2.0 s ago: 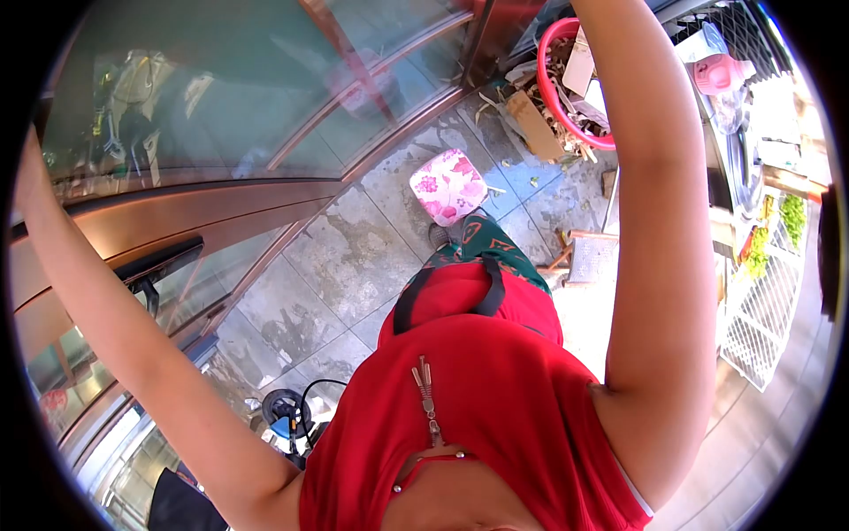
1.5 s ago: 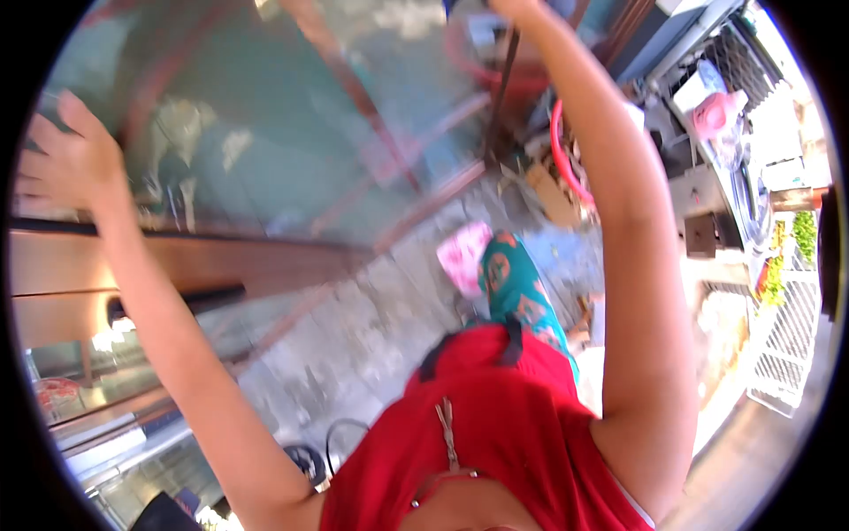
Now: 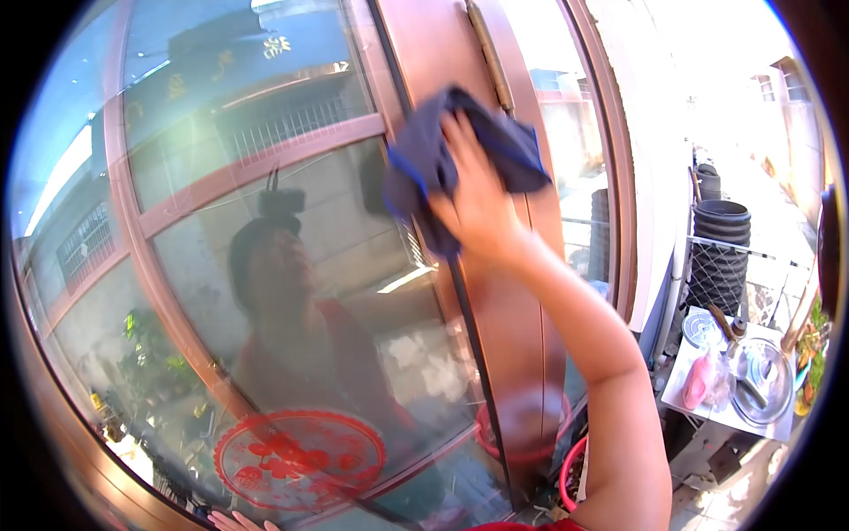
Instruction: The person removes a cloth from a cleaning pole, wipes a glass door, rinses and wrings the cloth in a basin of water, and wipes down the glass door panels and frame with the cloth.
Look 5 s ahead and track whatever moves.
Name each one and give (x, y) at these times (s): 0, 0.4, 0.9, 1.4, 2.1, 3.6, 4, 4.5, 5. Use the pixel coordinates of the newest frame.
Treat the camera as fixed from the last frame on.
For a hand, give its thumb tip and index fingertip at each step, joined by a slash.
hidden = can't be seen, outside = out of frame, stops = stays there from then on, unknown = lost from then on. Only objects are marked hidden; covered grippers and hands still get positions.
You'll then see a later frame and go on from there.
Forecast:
dark blue cloth: (458, 159) outside (548, 204) outside outside (48, 257) (41, 274) hidden hidden
left hand: (266, 518)/(228, 507) (265, 520)/(228, 509) (211, 482)/(169, 458) (210, 482)/(168, 460) (211, 485)/(169, 463) (81, 271)/(53, 230) (54, 287)/(37, 266) unknown
right hand: (425, 196)/(444, 125) outside (535, 215)/(540, 172) outside outside (34, 231)/(61, 229) (184, 141)/(165, 95) (193, 134)/(170, 94) (197, 132)/(171, 93)

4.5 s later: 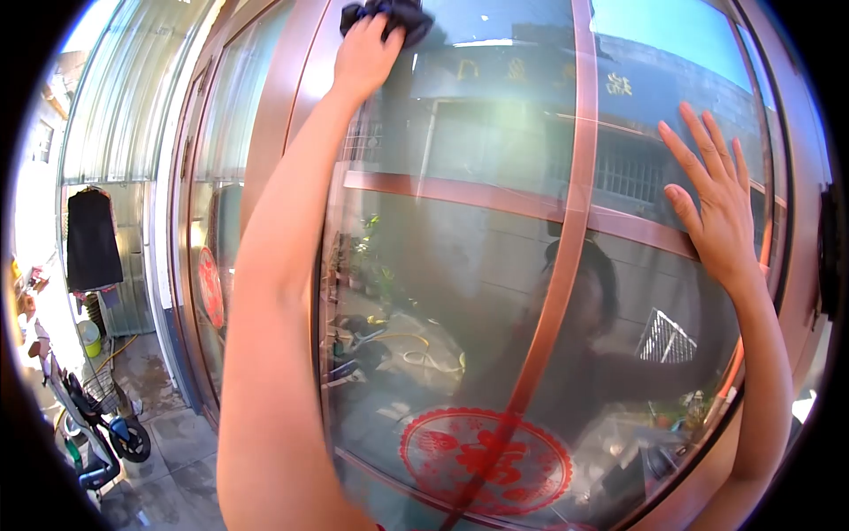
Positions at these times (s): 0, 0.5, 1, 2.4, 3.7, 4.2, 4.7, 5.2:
dark blue cloth: (387, 19) (290, 147) (314, 54) (744, 64) (778, 392) (785, 363) (758, 461) hidden
left hand: (398, 34)/(386, 20) (304, 166)/(298, 147) (327, 70)/(314, 58) (752, 80)/(739, 40) (750, 413)/(792, 376) (807, 259)/(810, 193) (811, 282)/(818, 228) (810, 279)/(818, 229)
right hand: (675, 183)/(669, 130) (677, 184)/(670, 130) (679, 181)/(671, 129) (683, 309)/(704, 254) (747, 409)/(783, 383) (770, 386)/(792, 366) unknown

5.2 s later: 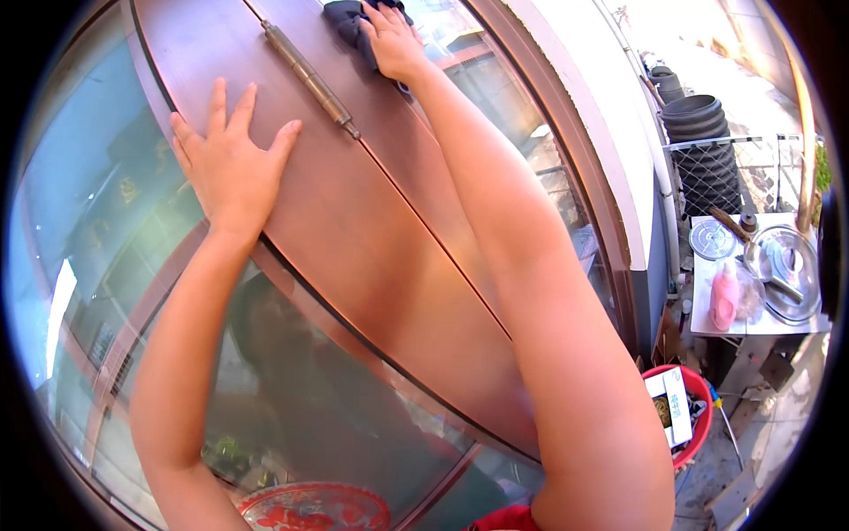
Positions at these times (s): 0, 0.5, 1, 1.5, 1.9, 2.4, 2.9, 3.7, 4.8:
dark blue cloth: (365, 29) (562, 179) (521, 99) (480, 35) (509, 63) (540, 117) (552, 127) (577, 241) (576, 426)
left hand: (285, 126)/(246, 87) (282, 126)/(246, 86) (278, 125)/(248, 88) (271, 126)/(249, 88) (269, 127)/(247, 87) (266, 126)/(244, 86) (246, 141)/(227, 117) (284, 117)/(244, 85) (265, 116)/(259, 97)
right hand: (361, 24)/(369, 4) (556, 174)/(566, 163) (522, 93)/(533, 88) (473, 17)/(477, 11) (490, 29)/(487, 17) (540, 110)/(536, 94) (542, 141)/(550, 122) (563, 254)/(574, 234) (566, 422)/(577, 411)

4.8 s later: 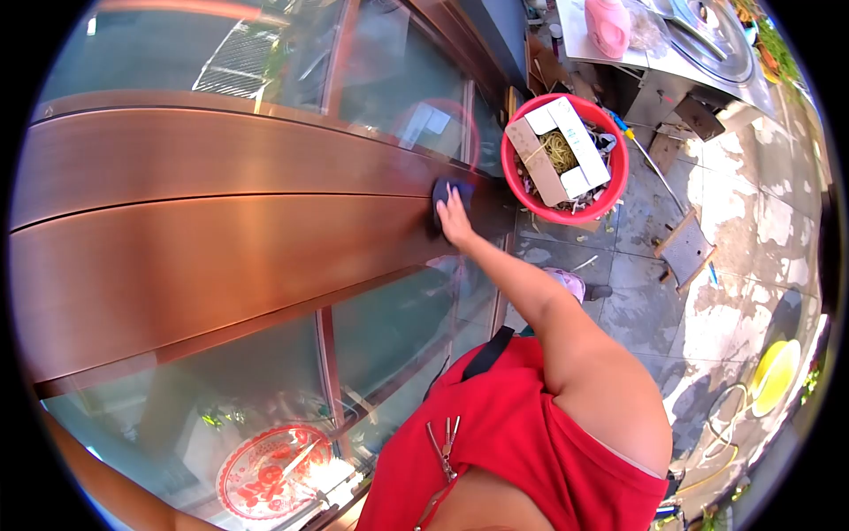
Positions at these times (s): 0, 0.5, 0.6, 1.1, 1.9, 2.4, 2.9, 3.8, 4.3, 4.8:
dark blue cloth: (450, 203) (424, 204) (418, 204) (375, 206) (382, 217) (423, 222) (426, 222) (457, 245) (432, 307) (437, 306)

